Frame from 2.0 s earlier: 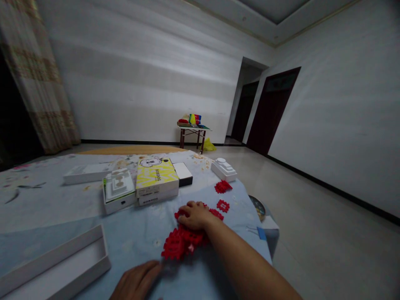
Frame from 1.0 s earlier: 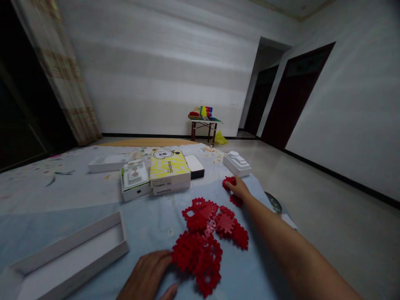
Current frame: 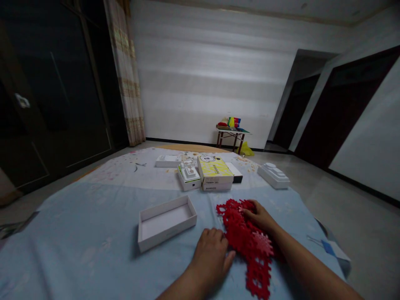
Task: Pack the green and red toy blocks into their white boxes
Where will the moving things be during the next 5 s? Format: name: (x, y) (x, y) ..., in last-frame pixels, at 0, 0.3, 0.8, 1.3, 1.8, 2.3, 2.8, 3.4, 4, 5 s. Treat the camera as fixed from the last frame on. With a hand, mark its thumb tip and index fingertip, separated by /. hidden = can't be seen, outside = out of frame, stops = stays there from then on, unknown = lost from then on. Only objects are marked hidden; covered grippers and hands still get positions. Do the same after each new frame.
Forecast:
small white box with grey interior: (168, 161) (168, 161) (168, 161) (169, 160) (160, 167) (154, 179) (165, 207) (171, 212) (180, 201) (180, 201)
left hand: (235, 256)/(230, 250) (201, 191)/(198, 188) (178, 163)/(174, 159) (170, 162)/(168, 159) (158, 158)/(156, 160) (149, 190)/(144, 173) (157, 226)/(158, 197) (151, 231)/(147, 219) (158, 221)/(155, 213) (160, 212)/(159, 207)
right hand: (244, 210)/(245, 203) (244, 211)/(245, 203) (245, 213)/(247, 205) (245, 214)/(248, 206) (245, 214)/(247, 205) (245, 213)/(246, 205) (246, 213)/(245, 204) (256, 199)/(252, 195) (243, 228)/(235, 217) (243, 212)/(239, 210)

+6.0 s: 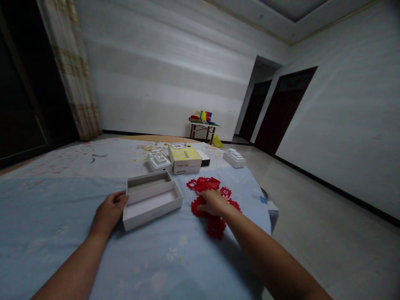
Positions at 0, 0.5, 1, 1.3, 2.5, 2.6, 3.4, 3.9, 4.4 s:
first bunch of red toy blocks: (200, 207) (194, 217) (194, 214) (194, 213) (167, 194) (150, 198) (138, 214) stops
left hand: (128, 195)/(125, 193) (128, 195)/(126, 193) (127, 196)/(125, 193) (128, 195)/(125, 193) (129, 196)/(126, 194) (128, 196)/(125, 195) (130, 198)/(129, 202) (132, 196)/(128, 199) (132, 196)/(127, 198)
right hand: (199, 209)/(200, 200) (193, 235)/(187, 214) (199, 219)/(193, 202) (194, 223)/(188, 202) (168, 207)/(161, 186) (151, 210)/(144, 189) (144, 212)/(140, 209) (205, 187)/(201, 182) (213, 245)/(206, 208)

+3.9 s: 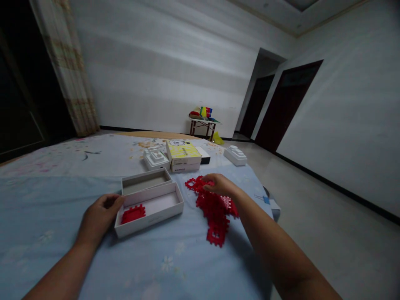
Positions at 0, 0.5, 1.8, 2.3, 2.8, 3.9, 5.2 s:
pile of red toy blocks: (214, 207) (216, 201) (201, 190) (200, 190) (198, 188) (197, 191) (199, 187)
right hand: (204, 187)/(200, 181) (213, 251)/(205, 209) (211, 177)/(211, 175) (203, 188)/(204, 182) (197, 208)/(197, 199) (188, 198)/(186, 187) (188, 232)/(184, 206)

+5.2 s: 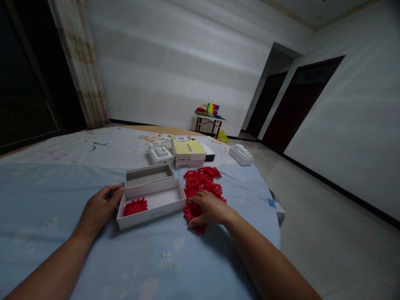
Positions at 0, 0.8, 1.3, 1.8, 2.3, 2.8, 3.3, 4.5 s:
second bunch of red toy blocks: (194, 215) (197, 214) (199, 215) (128, 204) stops
left hand: (125, 189)/(124, 189) (125, 190)/(124, 189) (125, 190)/(125, 190) (123, 189)/(124, 190) (125, 189)/(125, 191) (125, 190)/(124, 190) (126, 190)/(124, 190) (119, 191)/(115, 190)
right hand: (188, 229)/(186, 203) (192, 216)/(193, 200) (202, 226)/(196, 203) (138, 220)/(124, 191) (144, 204)/(143, 193) (154, 190)/(154, 176) (190, 190)/(187, 179) (197, 190)/(195, 175)

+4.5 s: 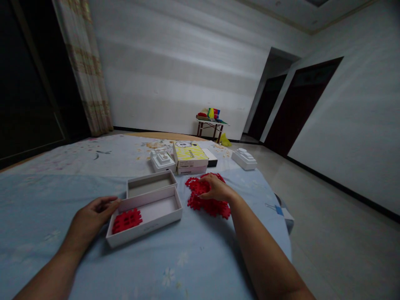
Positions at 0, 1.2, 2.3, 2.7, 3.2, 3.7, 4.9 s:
third bunch of red toy blocks: (200, 189) (128, 218) stops
left hand: (121, 201)/(117, 200) (120, 200)/(121, 202) (121, 199)/(119, 201) (120, 199)/(118, 201) (113, 199)/(112, 199) (110, 202)/(113, 200) (118, 205)/(119, 207)
right hand: (201, 198)/(199, 182) (136, 228)/(121, 207) (205, 189)/(202, 182) (207, 191)/(206, 184) (211, 185)/(207, 180) (206, 186)/(205, 181) (216, 206)/(212, 194)

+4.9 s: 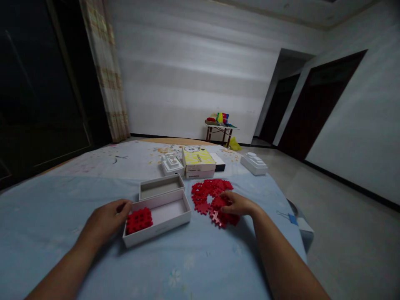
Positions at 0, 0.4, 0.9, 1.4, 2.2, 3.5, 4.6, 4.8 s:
fourth bunch of red toy blocks: (219, 203) (219, 198) (206, 202) (203, 204) (212, 204) (164, 217) (162, 216) (161, 213)
right hand: (224, 210)/(219, 199) (220, 204)/(218, 192) (208, 209)/(205, 193) (202, 213)/(205, 200) (215, 209)/(211, 198) (175, 214)/(166, 208) (167, 228)/(155, 215) (167, 219)/(159, 202)

